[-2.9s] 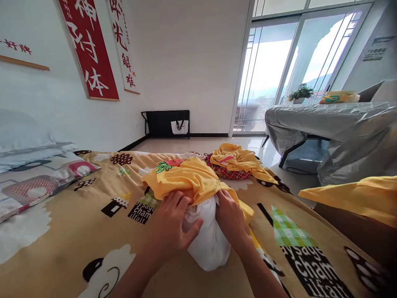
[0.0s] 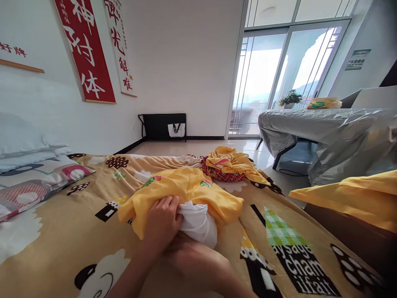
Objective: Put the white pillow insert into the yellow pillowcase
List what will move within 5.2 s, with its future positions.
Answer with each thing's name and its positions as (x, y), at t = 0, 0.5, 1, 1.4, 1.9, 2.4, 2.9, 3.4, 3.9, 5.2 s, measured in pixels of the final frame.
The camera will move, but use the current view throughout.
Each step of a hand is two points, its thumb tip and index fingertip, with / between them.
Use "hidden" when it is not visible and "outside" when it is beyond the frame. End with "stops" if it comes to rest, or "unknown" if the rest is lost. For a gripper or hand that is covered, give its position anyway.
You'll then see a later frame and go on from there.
yellow pillowcase with strawberry print: (183, 190) (178, 194) (168, 199) (159, 201) (159, 202) (154, 205) (196, 268) (216, 247) (212, 247) (197, 251)
white pillow insert: (197, 223) (183, 246) (189, 251) (181, 257) (157, 258) (171, 258) (227, 180) (178, 216) (186, 215) hidden
left hand: (174, 210)/(177, 211) (155, 230)/(158, 237) (171, 247)/(178, 247) (175, 214)/(184, 205) (169, 203)/(171, 195) (187, 209)/(190, 211) unknown

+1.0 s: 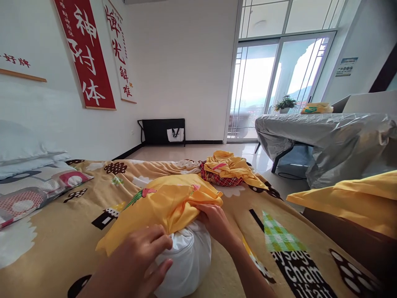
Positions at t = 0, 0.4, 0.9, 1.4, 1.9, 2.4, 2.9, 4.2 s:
yellow pillowcase with strawberry print: (164, 204) (155, 207) (155, 208) (150, 212) (182, 271) (212, 254) (208, 254) (192, 258)
white pillow insert: (185, 258) (177, 265) (153, 266) (166, 266) (211, 186) (175, 222) (183, 221) hidden
left hand: (167, 254)/(173, 254) (172, 220)/(181, 211) (166, 209)/(168, 201) (182, 215)/(186, 216) (112, 52)/(119, 67) (149, 193)/(149, 196) (110, 237)/(114, 235) (105, 183)/(107, 188)
right hand: (198, 213)/(191, 210) (188, 214)/(180, 215) (168, 265)/(164, 222) (180, 224)/(172, 218) (188, 65)/(181, 81) (213, 215)/(208, 204) (247, 195)/(239, 193) (272, 183)/(253, 173)

